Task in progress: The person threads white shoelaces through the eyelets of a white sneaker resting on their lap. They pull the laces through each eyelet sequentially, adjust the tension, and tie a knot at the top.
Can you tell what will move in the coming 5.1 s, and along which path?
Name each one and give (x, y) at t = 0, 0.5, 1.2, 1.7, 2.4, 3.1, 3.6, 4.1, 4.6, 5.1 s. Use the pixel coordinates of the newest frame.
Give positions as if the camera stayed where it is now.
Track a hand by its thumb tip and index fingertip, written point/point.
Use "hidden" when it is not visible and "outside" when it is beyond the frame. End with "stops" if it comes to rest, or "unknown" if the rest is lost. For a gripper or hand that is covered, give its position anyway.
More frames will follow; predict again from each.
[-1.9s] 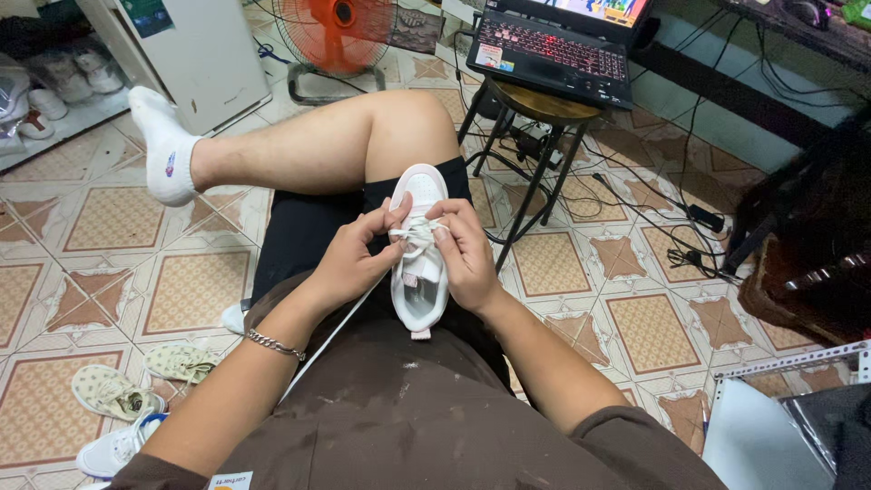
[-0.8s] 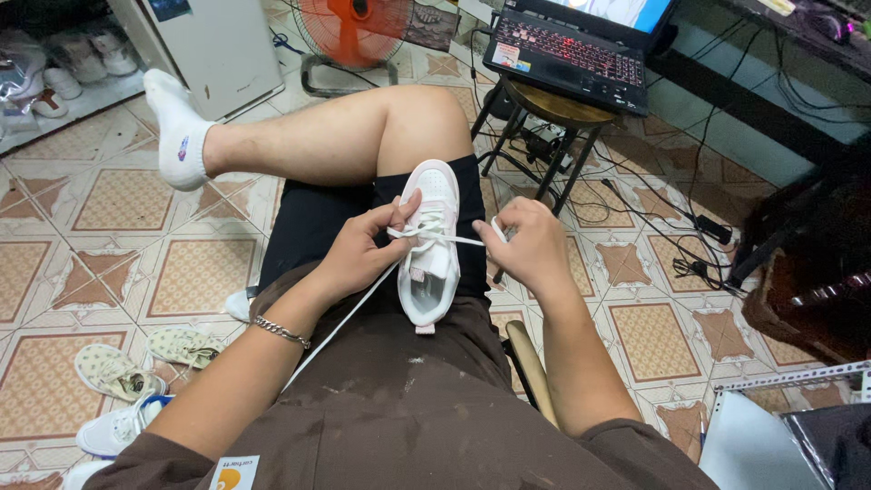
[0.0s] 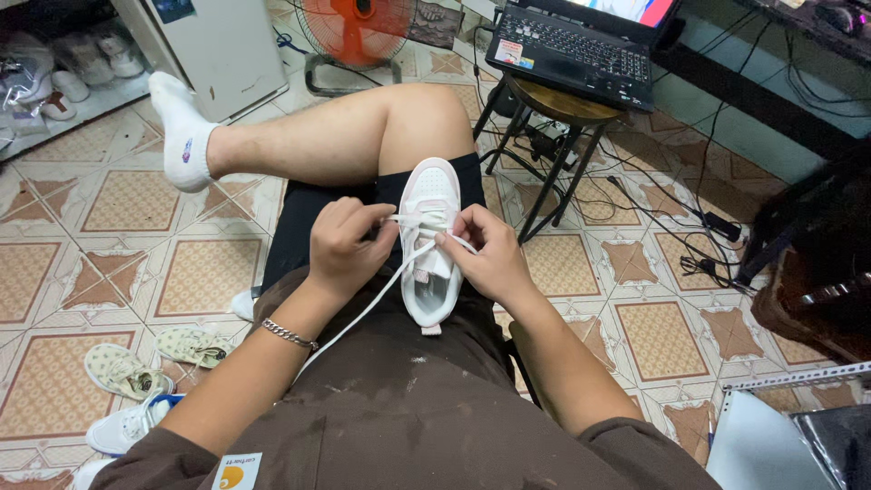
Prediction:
white shoelace: (426, 234) (428, 227) (428, 237) (429, 240) (418, 261) (416, 250) (412, 231) (435, 217) (436, 226) (440, 224)
left hand: (386, 213)/(394, 209) (423, 236)/(404, 227) (414, 243)/(423, 225) (412, 256)/(416, 267) (428, 283)/(425, 261) (407, 239)/(419, 217) (352, 190)/(358, 181) (432, 257)/(426, 249) (422, 228)/(434, 225) (437, 253)/(429, 248)
right hand: (439, 235)/(456, 236) (443, 231)/(459, 246) (450, 305)/(481, 315) (433, 289)/(432, 301) (437, 270)/(434, 279) (429, 259)/(430, 275) (461, 236)/(450, 248) (466, 225)/(470, 218) (458, 217)/(456, 201) (487, 208)/(490, 196)

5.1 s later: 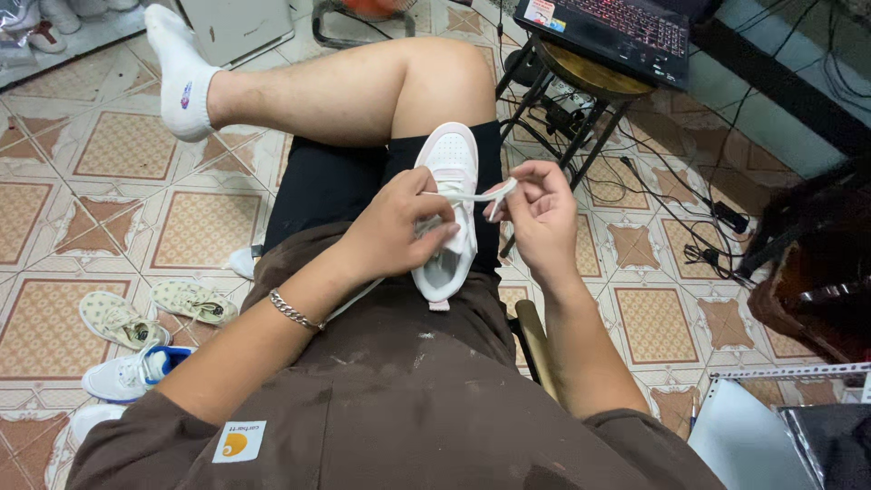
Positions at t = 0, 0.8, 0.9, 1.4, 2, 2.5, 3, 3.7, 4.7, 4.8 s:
white shoelace: (460, 196) (466, 200) (467, 200) (467, 201) (456, 210) (443, 208) (443, 215) (430, 234) (438, 275) (431, 262)
left hand: (456, 227)/(447, 222) (460, 214)/(460, 207) (461, 215)/(462, 207) (461, 214)/(463, 208) (448, 209)/(443, 211) (434, 241)/(425, 239) (435, 215)/(470, 172) (432, 264)/(438, 259) (437, 260)/(440, 257) (428, 263)/(429, 265)
right hand: (511, 182)/(515, 170) (486, 189)/(483, 184) (486, 194)/(478, 192) (481, 200)/(479, 198) (465, 223)/(467, 191) (454, 229)/(450, 228) (429, 312)/(428, 315) (463, 225)/(441, 203) (430, 295)/(439, 235) (424, 308)/(432, 221)

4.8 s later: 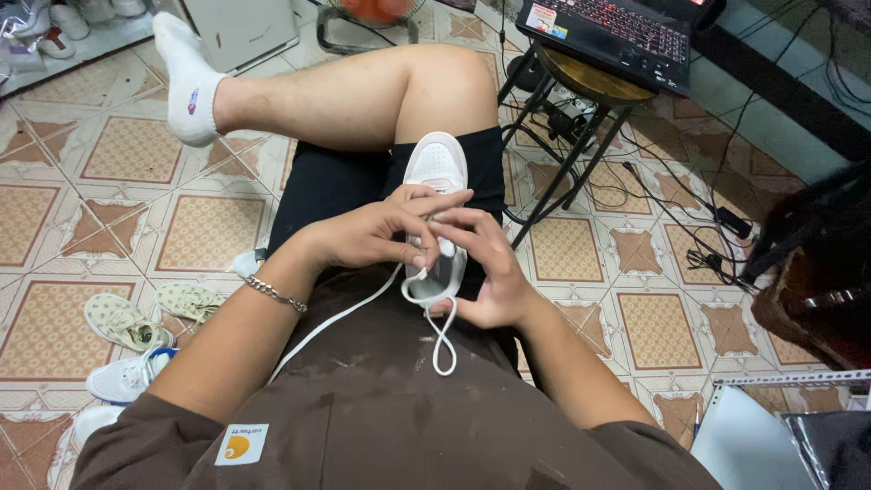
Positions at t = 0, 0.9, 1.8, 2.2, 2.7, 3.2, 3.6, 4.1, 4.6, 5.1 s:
white shoelace: (433, 265) (444, 213) (446, 212) (433, 207) (428, 200) (437, 193) (451, 192) (440, 195) stops
left hand: (429, 266)/(430, 269) (441, 215)/(443, 208) (444, 232)/(443, 207) (429, 234)/(406, 240) (395, 203)/(394, 222) (399, 193)/(401, 212) (374, 209)/(375, 211) (407, 207)/(407, 193) (423, 194)/(412, 179) (419, 191)/(409, 175)
right hand: (425, 311)/(433, 225) (481, 233)/(464, 220) (462, 189)/(468, 213) (468, 181)/(464, 187) (427, 213)/(430, 184) (526, 134)/(519, 167) (561, 133)/(540, 135) (522, 152)/(546, 130) (435, 218)/(434, 210) (427, 216)/(428, 209)

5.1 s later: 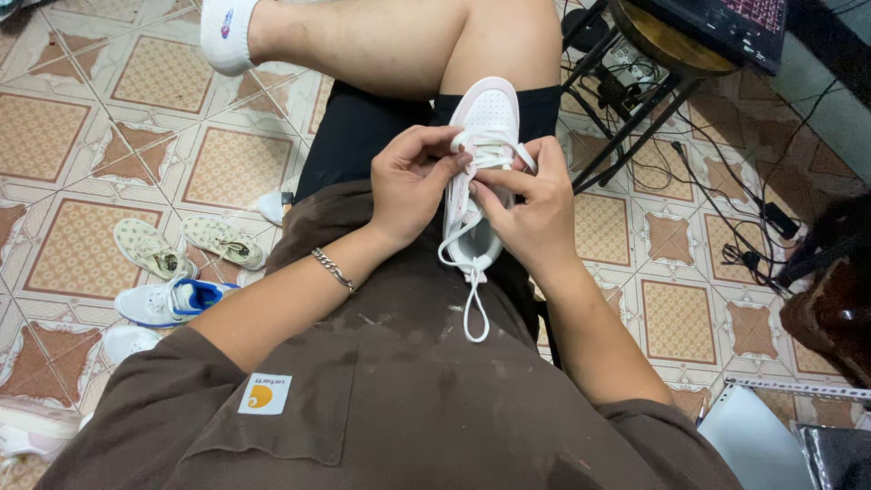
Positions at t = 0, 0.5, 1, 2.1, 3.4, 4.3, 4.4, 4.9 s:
white shoelace: (485, 154) (489, 163) (485, 159) (495, 183) (479, 164) (480, 177) (483, 175) (498, 170)
left hand: (467, 151)/(458, 132) (467, 172)/(485, 169) (471, 175)/(466, 168) (465, 187)/(453, 188) (443, 148)/(444, 171) (455, 188)/(460, 158) (460, 190)/(465, 157) (493, 203)/(489, 185)
right hand: (472, 180)/(475, 172) (473, 182)/(477, 176) (471, 181)/(475, 176) (579, 364)/(575, 368) (485, 194)/(495, 199) (506, 338)/(517, 344) (510, 339)/(527, 344) (504, 200)/(526, 188)

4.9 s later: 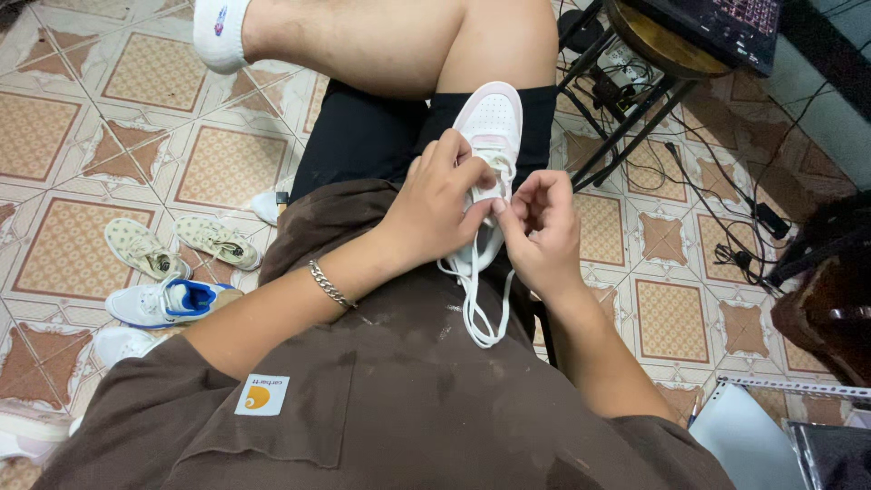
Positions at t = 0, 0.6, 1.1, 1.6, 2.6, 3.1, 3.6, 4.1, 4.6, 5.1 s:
left hand: (489, 203)/(485, 185) (489, 245)/(467, 260) (474, 198)/(465, 237) (479, 223)/(464, 248) (475, 322)/(484, 274) (431, 217)/(420, 240) (435, 148)/(425, 138) (477, 207)/(472, 204) (479, 233)/(489, 228) (481, 242)/(488, 230)
right hand: (500, 200)/(521, 189) (510, 196)/(520, 167) (573, 156)/(560, 167) (499, 223)/(489, 220) (569, 174)/(563, 172) (537, 176)/(546, 172) (529, 187)/(534, 184) (514, 188)/(514, 185) (519, 181)/(520, 183) (507, 179)/(510, 181)

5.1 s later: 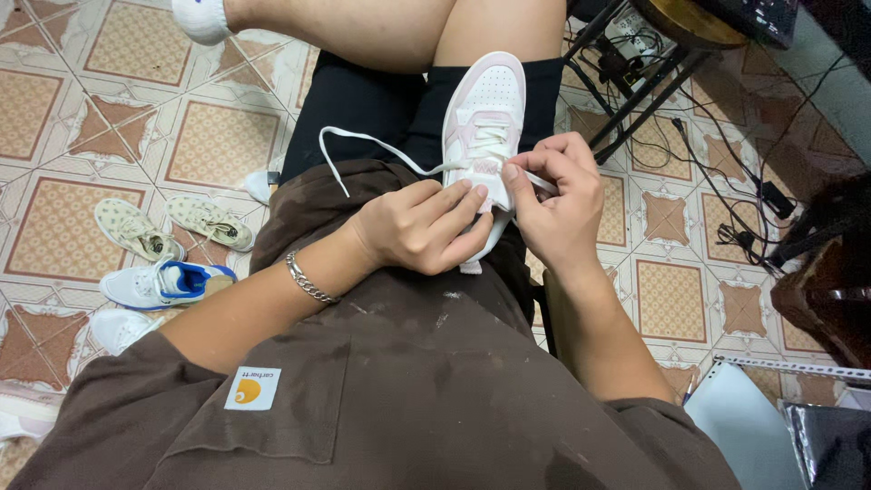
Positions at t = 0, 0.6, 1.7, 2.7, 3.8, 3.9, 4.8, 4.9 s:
left hand: (482, 229)/(489, 216) (478, 238)/(482, 225) (484, 156)/(481, 148) outside (473, 159)/(463, 155) (473, 159)/(460, 161) (469, 173)/(455, 173) (468, 173)/(459, 175)
right hand: (509, 160)/(513, 162) (492, 161)/(501, 144) (495, 171)/(527, 133) (499, 172)/(557, 124) (497, 166)/(509, 158) (496, 162)/(511, 158) (489, 171)/(507, 168) (489, 168)/(508, 169)

